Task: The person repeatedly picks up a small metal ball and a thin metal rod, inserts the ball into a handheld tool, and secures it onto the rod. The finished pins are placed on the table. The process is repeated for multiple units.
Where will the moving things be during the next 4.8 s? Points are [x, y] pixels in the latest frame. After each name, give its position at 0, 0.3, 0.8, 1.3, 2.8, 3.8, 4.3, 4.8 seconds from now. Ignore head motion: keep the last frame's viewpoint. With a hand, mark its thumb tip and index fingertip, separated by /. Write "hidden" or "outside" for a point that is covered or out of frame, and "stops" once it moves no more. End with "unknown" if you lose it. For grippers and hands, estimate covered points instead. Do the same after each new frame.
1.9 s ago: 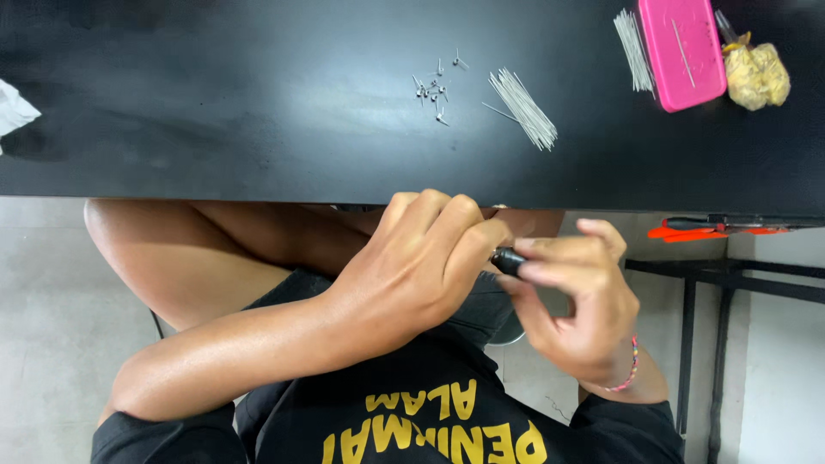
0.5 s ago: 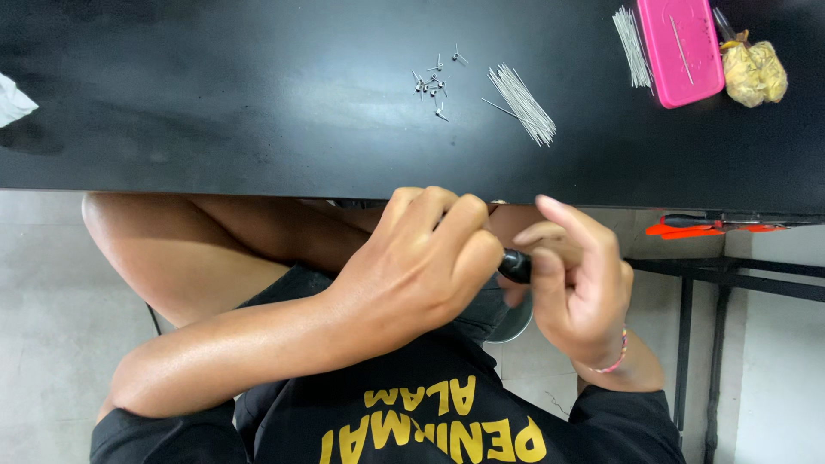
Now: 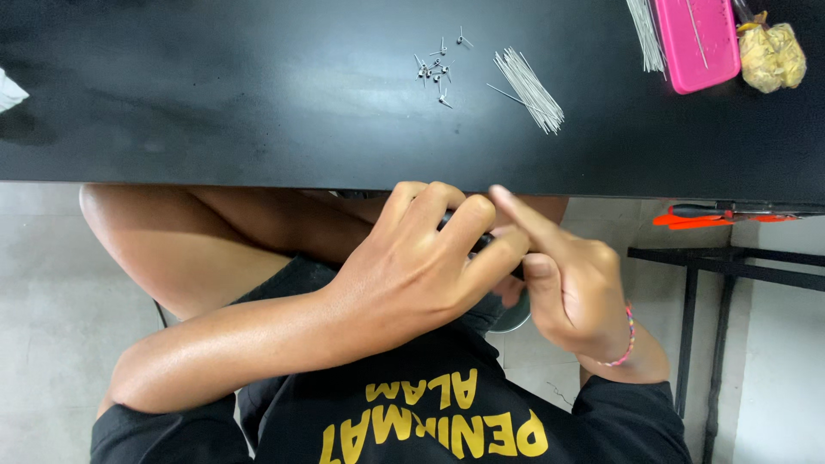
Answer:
black-handled tool with thin metal shaft: [464, 235] [466, 228] [462, 230] [475, 240] [468, 99] [480, 248] [498, 215] [491, 234]
short black cylindrical winding cap: [520, 269] [521, 252] [522, 267] [539, 258] [581, 204] [566, 203] [558, 203] [574, 238]
thin metal wire pin: hidden hidden hidden hidden [514, 167] [536, 274] [560, 190] [556, 192]
left hand: [518, 240]/[506, 231] [470, 218]/[485, 224] [524, 244]/[509, 228] [525, 275]/[519, 266] [488, 141]/[484, 139] [500, 261]/[499, 250] [507, 228]/[543, 204] [523, 250]/[539, 227]
right hand: [532, 256]/[502, 192] [513, 258]/[524, 220] [544, 240]/[513, 205] [574, 215]/[500, 179] [534, 168]/[539, 183] [563, 288]/[564, 282] [588, 184]/[563, 195] [571, 240]/[576, 228]

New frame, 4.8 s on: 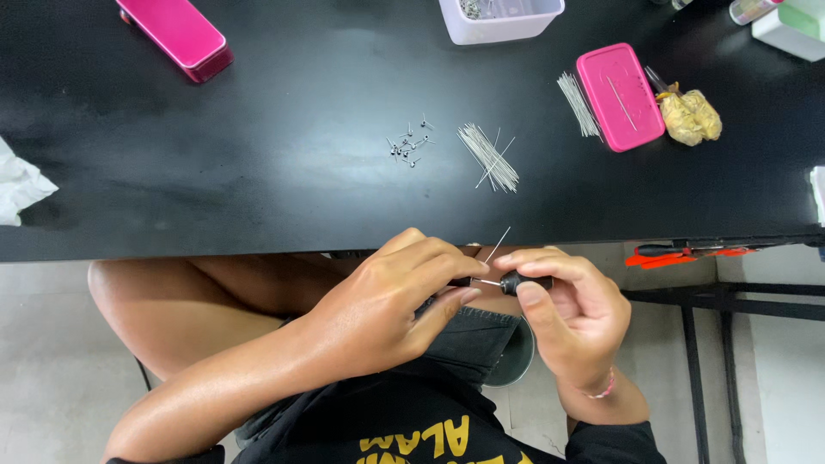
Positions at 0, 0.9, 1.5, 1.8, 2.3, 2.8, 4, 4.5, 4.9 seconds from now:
black-handled tool with thin metal shaft: [449, 284] [431, 267] [426, 266] [424, 266] [436, 278] [418, 267] [433, 280] stops
short black cylindrical winding cap: [523, 282] [493, 291] [486, 285] [492, 299] [486, 305] [486, 299] [491, 312] [483, 311] [486, 298]
thin metal wire pin: [496, 246] [459, 337] [489, 259] hidden hidden hidden hidden hidden hidden
left hand: [475, 295]/[487, 275] [457, 268]/[469, 262] [454, 272]/[472, 259] [485, 287]/[474, 260] [482, 280]/[463, 281] [464, 280]/[438, 297] [474, 282]/[479, 271] [471, 284]/[455, 290] [450, 271]/[455, 271]
right hand: [521, 284]/[524, 274] [501, 273]/[471, 278] [481, 284]/[489, 286] [505, 257]/[476, 242] [503, 294]/[462, 253] [504, 282]/[505, 236] [505, 282]/[489, 248] [495, 304]/[465, 255] [480, 304]/[497, 285]

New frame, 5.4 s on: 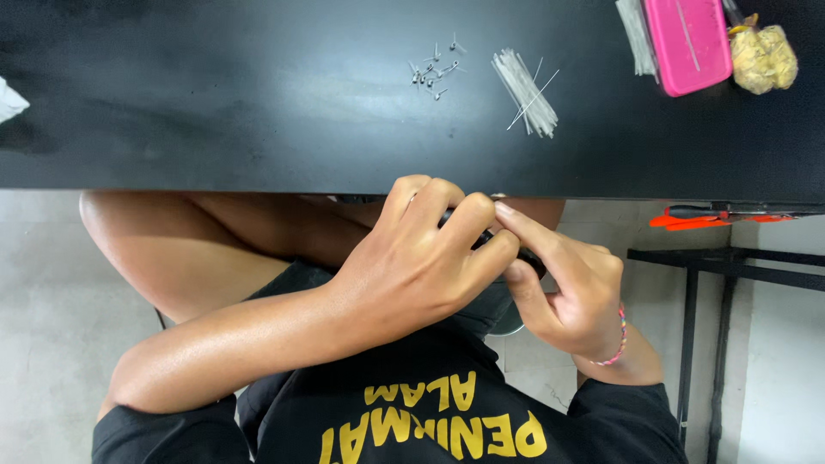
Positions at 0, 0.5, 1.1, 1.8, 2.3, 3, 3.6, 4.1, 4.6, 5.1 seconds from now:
black-handled tool with thin metal shaft: [464, 228] [465, 237] [435, 178] [418, 110] [445, 95] [475, 112] [489, 267] [478, 248] [483, 205] [476, 224]
short black cylindrical winding cap: [528, 262] [539, 263] [558, 167] [558, 138] [559, 125] [567, 225] hidden hidden [557, 189] [554, 229]
thin metal wire pin: hidden hidden hidden hidden hidden [512, 179] [537, 282] [525, 278] [528, 157] [528, 171]
left hand: [477, 211]/[483, 239] [525, 304]/[521, 260] [453, 187]/[442, 165] [437, 128]/[414, 105] [461, 133]/[463, 92] [490, 151]/[489, 151] [487, 250]/[482, 249] [500, 272]/[508, 250] [486, 215]/[515, 188] [497, 236]/[521, 215]
right hand: [511, 261]/[507, 215] [569, 222]/[496, 192] [537, 149]/[538, 133] [556, 98]/[555, 113] [552, 97]/[553, 105] [531, 188]/[532, 189] [562, 296]/[564, 285] [553, 290]/[555, 283] [561, 202]/[554, 173] [554, 229]/[548, 222]

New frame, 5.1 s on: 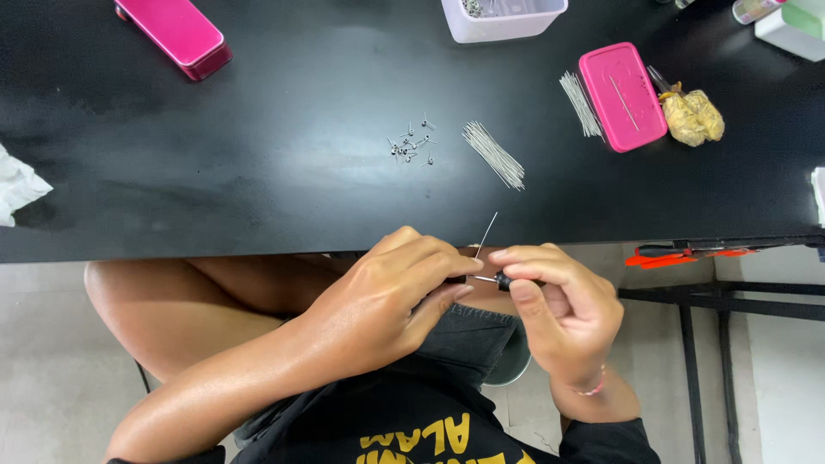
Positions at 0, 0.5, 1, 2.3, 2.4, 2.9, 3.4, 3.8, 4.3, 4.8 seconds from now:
black-handled tool with thin metal shaft: [446, 281] [448, 279] [453, 267] [440, 277] [448, 280] [426, 267] [438, 279] stops
short black cylindrical winding cap: [516, 281] [491, 283] [494, 282] [490, 304] [493, 298] [491, 301] [488, 307] [487, 291] stops
thin metal wire pin: [486, 235] [481, 277] [477, 317] [503, 313] [505, 313] hidden hidden hidden hidden hidden
left hand: [465, 291]/[483, 271] [462, 276]/[471, 267] [454, 254]/[458, 261] [464, 269]/[468, 276] [453, 268]/[468, 264] [453, 268]/[443, 298] [469, 274]/[457, 286] [474, 285]/[456, 270] [450, 262]/[449, 279] [445, 263]/[453, 270]
right hand: [515, 281]/[511, 275] [493, 261]/[500, 280] [512, 293]/[482, 236] [501, 298]/[465, 245] [513, 325]/[480, 246] [512, 274]/[493, 245] [500, 287]/[464, 246] [485, 300]/[497, 275] [477, 293]/[477, 261] [480, 301]/[490, 289]

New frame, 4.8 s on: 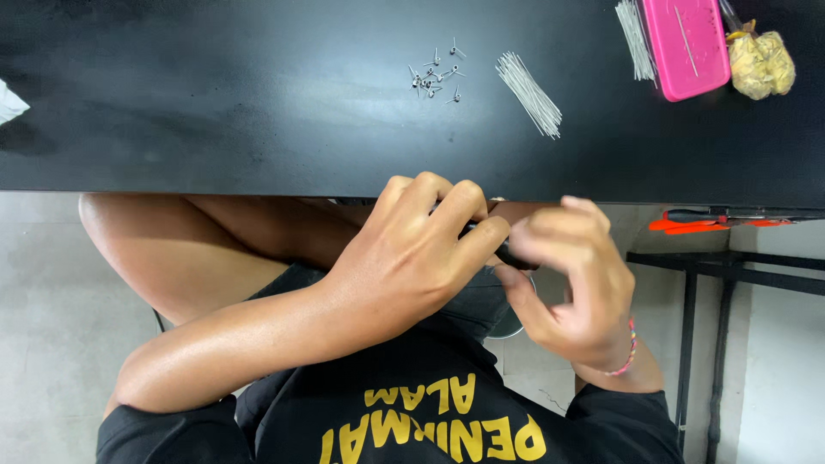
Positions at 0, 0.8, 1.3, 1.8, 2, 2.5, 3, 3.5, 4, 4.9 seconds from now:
black-handled tool with thin metal shaft: [464, 228] [452, 224] [462, 225] [419, 142] [421, 138] [426, 125] [449, 144] [484, 281] [481, 266] [472, 239]
short black cylindrical winding cap: [516, 255] [528, 263] [537, 231] [560, 145] [560, 139] [560, 143] [565, 238] hidden hidden [551, 239]
thin metal wire pin: hidden hidden hidden hidden hidden hidden [507, 180] [532, 283] [530, 290] [535, 192]
left hand: [471, 215]/[481, 224] [513, 248]/[528, 221] [458, 249]/[485, 178] [431, 142]/[410, 83] [443, 120]/[391, 73] [443, 147]/[422, 122] [467, 158]/[478, 133] [481, 259]/[477, 257] [506, 293]/[528, 278] [499, 249]/[518, 233]
right hand: [505, 260]/[519, 247] [550, 237]/[501, 185] [514, 243]/[568, 186] [531, 124]/[546, 106] [549, 111]/[549, 123] [558, 104]/[557, 116] [537, 204]/[536, 200] [561, 294]/[563, 285] [556, 296]/[556, 291] [562, 239]/[552, 231]

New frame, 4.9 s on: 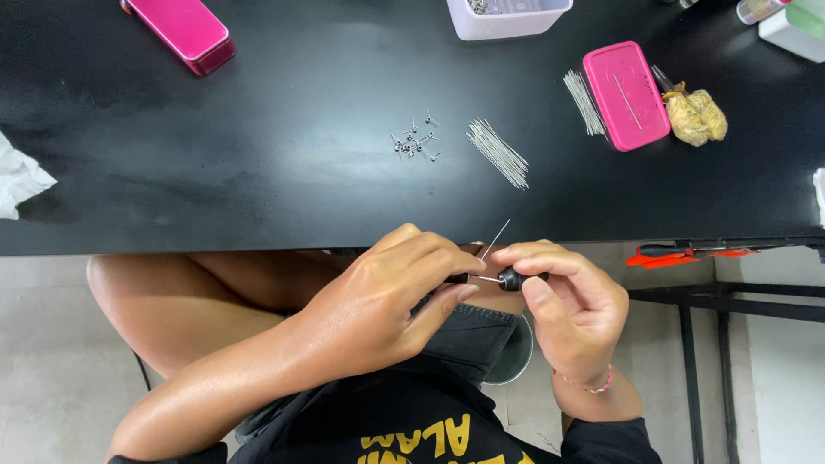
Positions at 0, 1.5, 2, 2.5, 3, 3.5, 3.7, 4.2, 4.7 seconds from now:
black-handled tool with thin metal shaft: [446, 281] [434, 260] [441, 268] [441, 262] [440, 263] [438, 265] [442, 269] [437, 270] [447, 277]
short black cylindrical winding cap: [518, 278] [489, 272] [497, 278] [484, 282] [489, 285] [487, 294] [489, 287] [491, 302] [492, 299]
thin metal wire pin: [495, 240] [462, 282] [460, 316] hidden hidden hidden [487, 272] hidden hidden
left hand: [469, 289]/[484, 274] [468, 278]/[482, 257] [468, 265]/[475, 257] [482, 285]/[460, 262] [454, 255]/[440, 279] [460, 255]/[466, 260] [462, 263]/[461, 260] [454, 262]/[459, 280] [455, 264]/[465, 271]
right hand: [527, 278]/[518, 272] [487, 282]/[495, 272] [494, 283]/[501, 273] [501, 280]/[493, 267] [509, 254]/[494, 232] [499, 287]/[470, 237] [482, 297]/[481, 251] [510, 277]/[483, 259] [511, 319]/[483, 247]

